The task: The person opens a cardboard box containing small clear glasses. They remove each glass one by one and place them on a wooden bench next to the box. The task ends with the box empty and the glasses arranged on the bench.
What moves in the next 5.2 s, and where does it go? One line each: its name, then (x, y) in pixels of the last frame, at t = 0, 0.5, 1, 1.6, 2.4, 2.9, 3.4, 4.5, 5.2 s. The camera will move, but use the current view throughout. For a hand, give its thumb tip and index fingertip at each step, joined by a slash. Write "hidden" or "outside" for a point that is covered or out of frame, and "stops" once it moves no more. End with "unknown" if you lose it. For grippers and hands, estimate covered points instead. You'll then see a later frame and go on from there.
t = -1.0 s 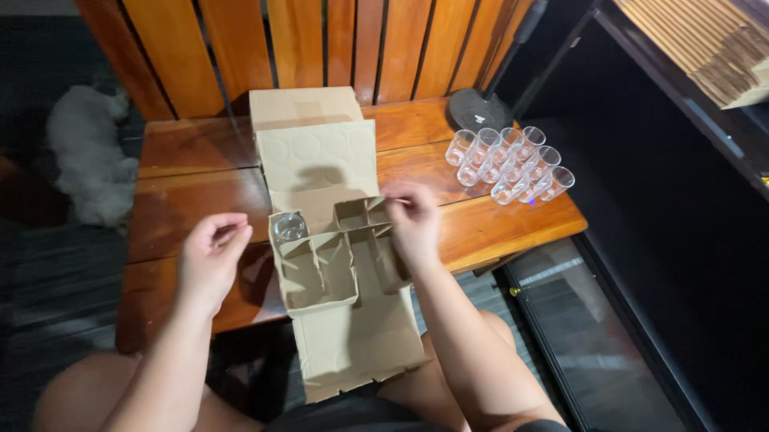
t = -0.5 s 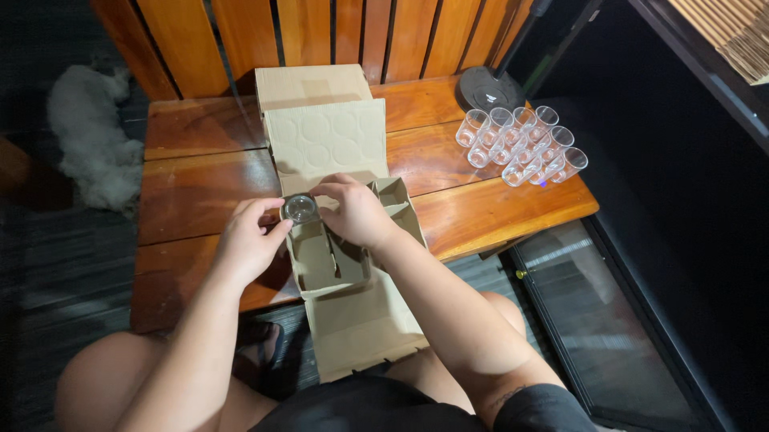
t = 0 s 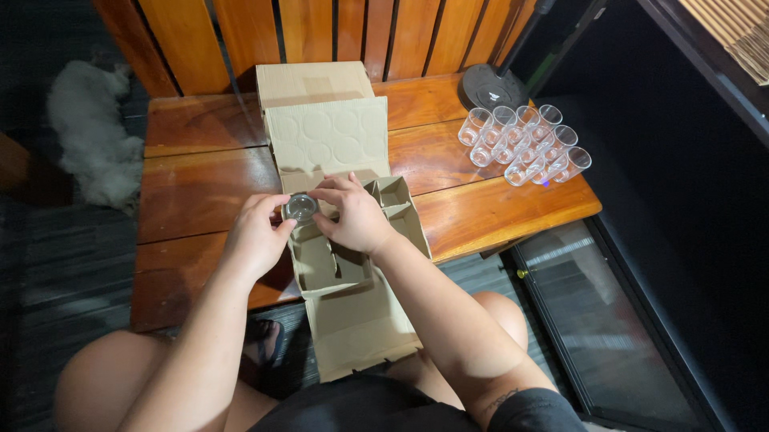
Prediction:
small clear glass: (299, 210) (299, 209) (301, 208) (301, 201) (375, 181) (436, 180) (493, 176) (504, 168) (498, 173)
left hand: (291, 221)/(285, 200) (291, 224)/(287, 200) (293, 224)/(288, 200) (281, 211)/(284, 195) (347, 181)/(362, 197) (442, 190)/(415, 165) (498, 196)/(488, 158) (511, 192)/(492, 162) (494, 253)/(487, 232)
right hand: (317, 219)/(310, 197) (315, 218)/(310, 195) (306, 221)/(309, 197) (295, 217)/(306, 191) (360, 198)/(382, 165) (424, 202)/(455, 170) (479, 187)/(507, 175) (489, 182)/(514, 175) (516, 207)/(527, 205)

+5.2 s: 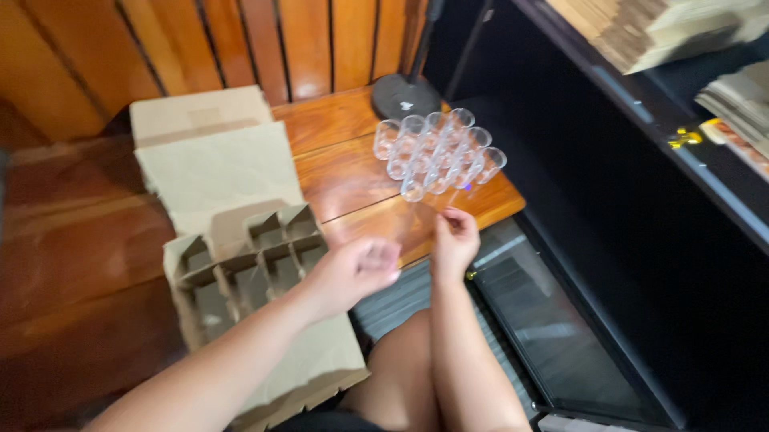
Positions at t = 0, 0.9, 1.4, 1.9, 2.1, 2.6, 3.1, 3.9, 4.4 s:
cardboard box with dividers: (250, 274) (250, 274) (251, 284) (247, 294) (249, 290) (251, 287) (253, 283) (261, 275) (259, 278)
left hand: (400, 276)/(396, 253) outside/(239, 414) outside/(230, 418) (198, 407)/(192, 395) (202, 384)/(185, 372) (201, 345)/(182, 344) (201, 324)/(171, 319) (152, 203)/(150, 195) (215, 272)/(203, 263)
right hand: (438, 216)/(447, 213) (373, 368)/(359, 362) (357, 381)/(354, 375) (343, 334)/(347, 285) (329, 315)/(324, 292) (322, 295)/(322, 281) (313, 283)/(317, 269) (274, 338)/(280, 311) (281, 331)/(286, 307)

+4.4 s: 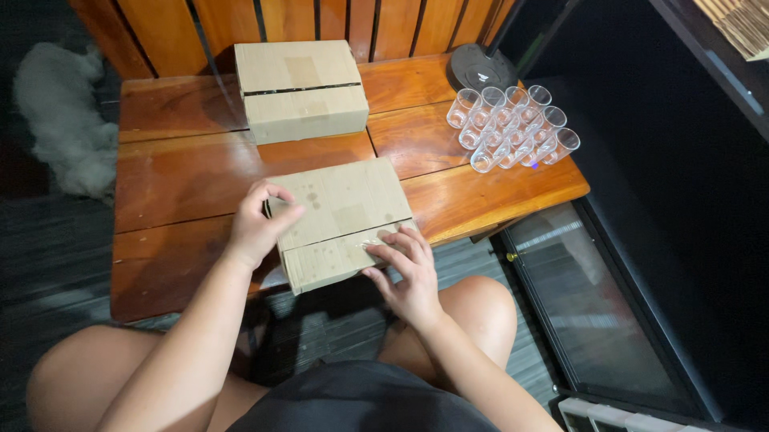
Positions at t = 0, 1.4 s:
cardboard box with dividers: (340, 221) (375, 218)
left hand: (301, 210)/(291, 201) (336, 265)/(307, 240)
right hand: (362, 269)/(370, 248) (405, 300)/(413, 287)

